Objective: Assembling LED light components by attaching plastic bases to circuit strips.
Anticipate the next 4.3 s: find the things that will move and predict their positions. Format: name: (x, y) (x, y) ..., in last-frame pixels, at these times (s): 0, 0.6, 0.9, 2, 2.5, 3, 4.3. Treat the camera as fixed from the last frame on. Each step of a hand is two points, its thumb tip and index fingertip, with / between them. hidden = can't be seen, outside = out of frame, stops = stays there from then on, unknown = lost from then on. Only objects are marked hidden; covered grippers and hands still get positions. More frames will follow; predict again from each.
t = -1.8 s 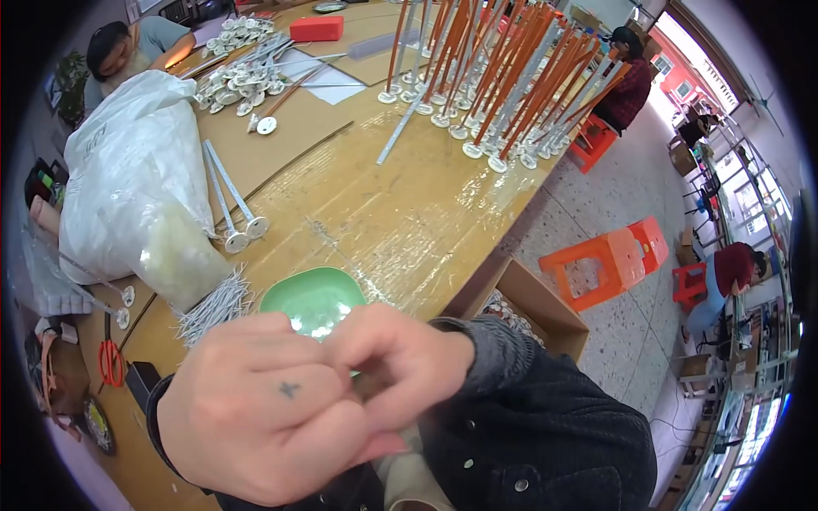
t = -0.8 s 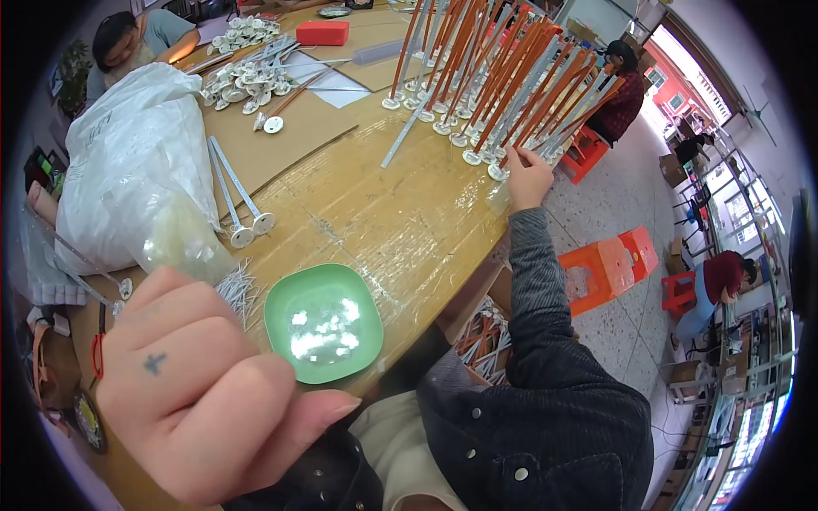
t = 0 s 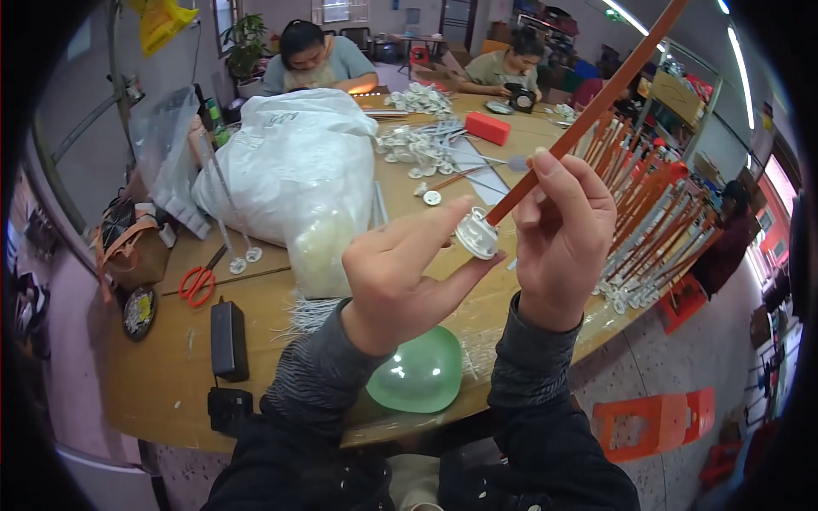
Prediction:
LED strip with round white base: (573, 134) (517, 148) (505, 146) (372, 91) (352, 105) (395, 115) (411, 121)
left hand: (492, 262)/(468, 194) (459, 224)/(479, 206) (469, 238)/(481, 203) (382, 177)/(393, 163) (350, 155)/(368, 145) (376, 166)/(418, 152) (414, 188)/(444, 186)
right hand: (548, 161)/(544, 152) (513, 170)/(510, 163) (500, 165)/(498, 163) (700, 291)/(649, 294) unknown

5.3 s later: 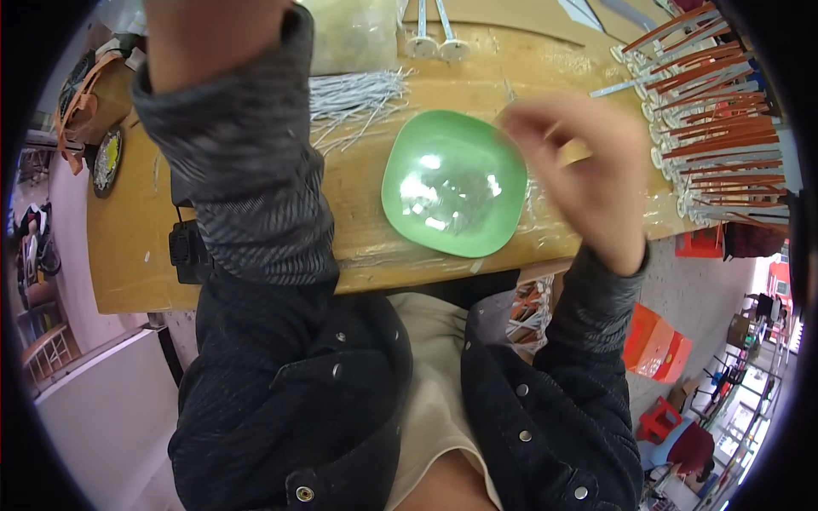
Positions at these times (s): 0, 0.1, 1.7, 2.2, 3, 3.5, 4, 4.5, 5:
LED strip with round white base: hidden hidden hidden hidden hidden hidden hidden (682, 98) (689, 62)
right hand: (530, 120)/(530, 95) (477, 199)/(474, 177) (483, 193)/(473, 185) (498, 173)/(487, 160) (480, 180)/(474, 169) (493, 183)/(478, 162) (544, 182)/(547, 166) (654, 212)/(657, 181) (714, 218)/(738, 200)

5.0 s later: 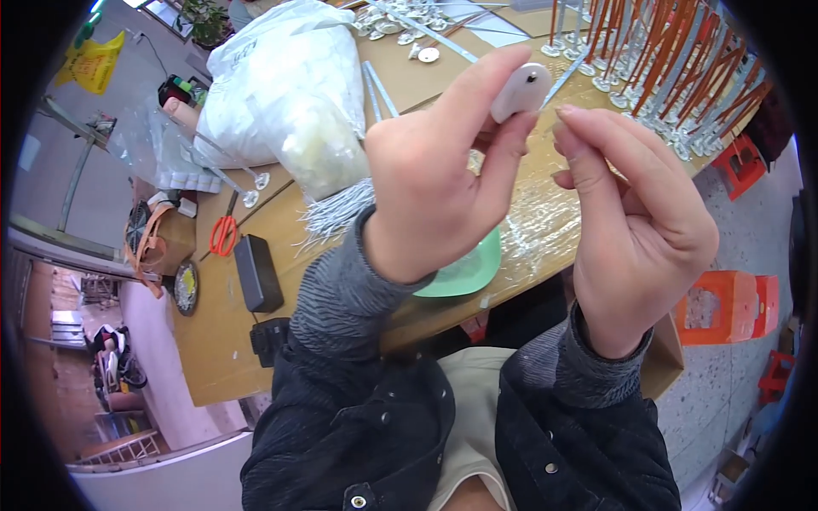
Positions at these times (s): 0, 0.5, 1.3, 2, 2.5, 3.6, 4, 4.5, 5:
LED strip with round white base: (458, 49) (459, 49) (432, 51) (433, 62) (434, 63) (424, 50) (433, 42) (434, 38) (413, 90)
left hand: (513, 120)/(523, 51) (504, 119)/(531, 55) (510, 124)/(516, 51) (518, 138)/(522, 61) (519, 145)/(531, 74) (508, 134)/(511, 53) (511, 137)/(514, 62) (450, 105)/(484, 64) (427, 131)/(433, 120)
right hand: (574, 137)/(574, 100) (532, 130)/(573, 76) (531, 131)/(528, 110) (545, 127)/(545, 113) (552, 132)/(551, 118) (523, 131)/(528, 113) (524, 132)/(526, 115) (579, 139)/(570, 117) (579, 178)/(567, 189)

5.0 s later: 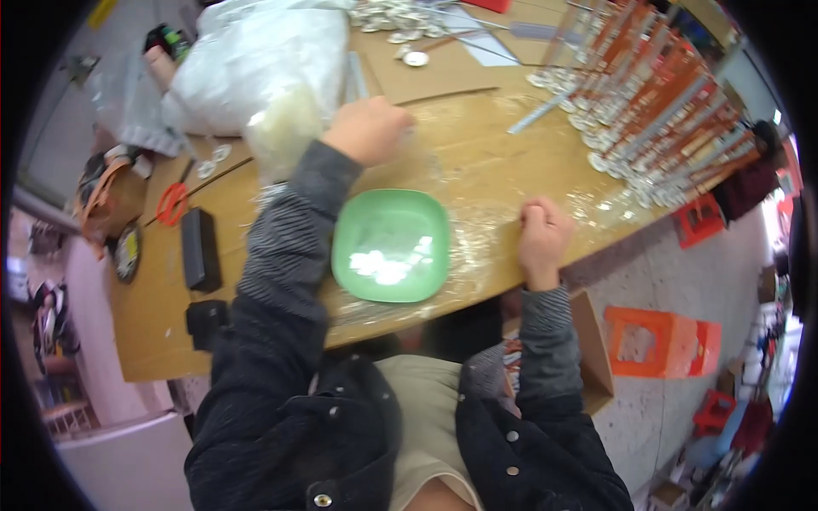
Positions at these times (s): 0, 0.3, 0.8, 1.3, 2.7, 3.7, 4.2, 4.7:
LED strip with round white base: (392, 90) (380, 104) (380, 116) stops
LED strip with round white base: hidden hidden (651, 125) (653, 190) (594, 204) (626, 199) (615, 216) (612, 200)
left hand: (393, 134)/(401, 124) (385, 140)/(397, 124) (355, 123)/(387, 65) (527, 235)/(534, 162) (547, 277)/(556, 263) (519, 330)/(554, 311) (521, 302)/(554, 300) (520, 299)/(554, 290)
right hand: (535, 205)/(521, 214) (544, 210)/(534, 225) (621, 132)/(626, 143) (634, 180)/(624, 188) (578, 286)/(595, 276) (637, 318)/(690, 286) (636, 301)/(673, 282) (634, 273)/(657, 275)

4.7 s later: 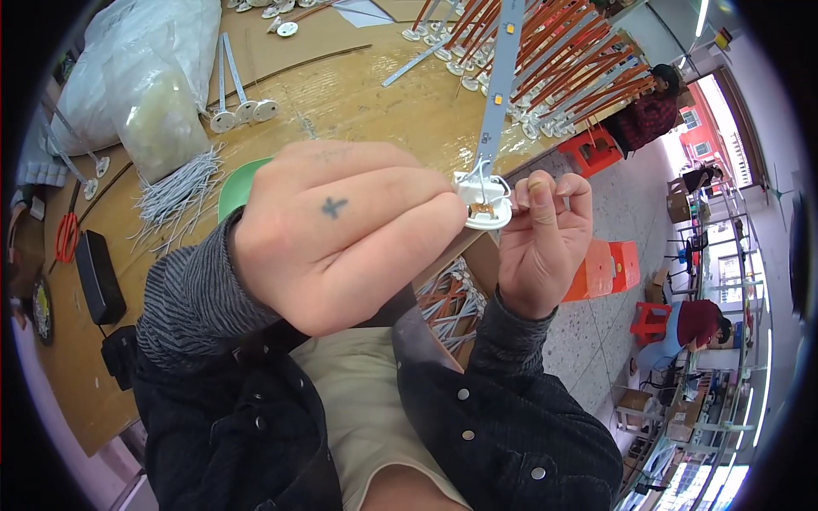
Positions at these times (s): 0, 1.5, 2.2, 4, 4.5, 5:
LED strip with round white base: (497, 105) (493, 124) (488, 124) (477, 137) stops
right hand: (536, 190)/(561, 190) (542, 202)/(566, 202) (539, 202)/(563, 202) (539, 209)/(570, 192) (539, 209)/(571, 202) (540, 210)/(569, 210)

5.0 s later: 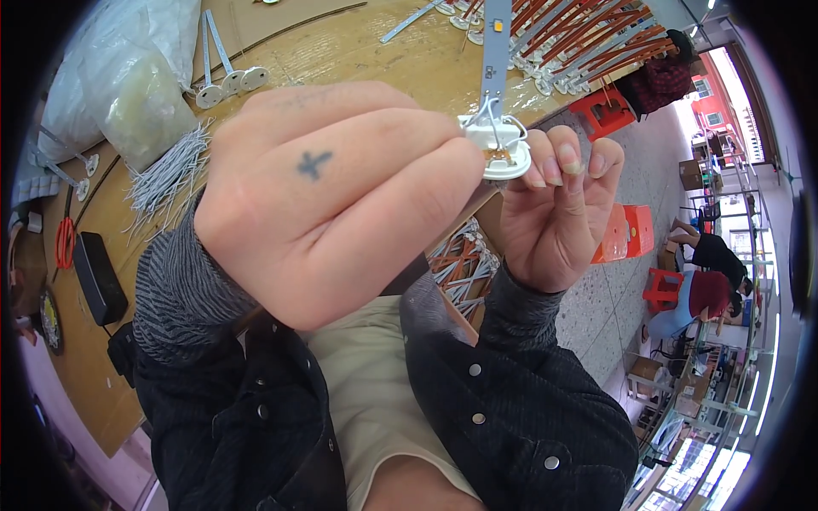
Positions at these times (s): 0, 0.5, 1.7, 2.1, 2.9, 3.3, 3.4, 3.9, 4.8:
LED strip with round white base: (495, 77) (498, 80) (493, 81) (493, 80) (471, 88) (476, 95) (477, 99) (473, 99) (463, 86)
left hand: (421, 173)/(459, 150) (418, 178)/(456, 150) (421, 180)/(461, 151) (421, 180)/(461, 151) (396, 156)/(428, 145) (402, 152)/(433, 143) (402, 151)/(433, 144) (410, 139)/(434, 132) (401, 128)/(423, 115)
right hand: (570, 170)/(602, 171) (570, 176)/(600, 184) (579, 181)/(606, 178) (578, 177)/(604, 186) (639, 260)/(610, 220) (641, 277)/(612, 218) (643, 293)/(612, 224) (649, 314)/(622, 246) (620, 258)/(593, 217)

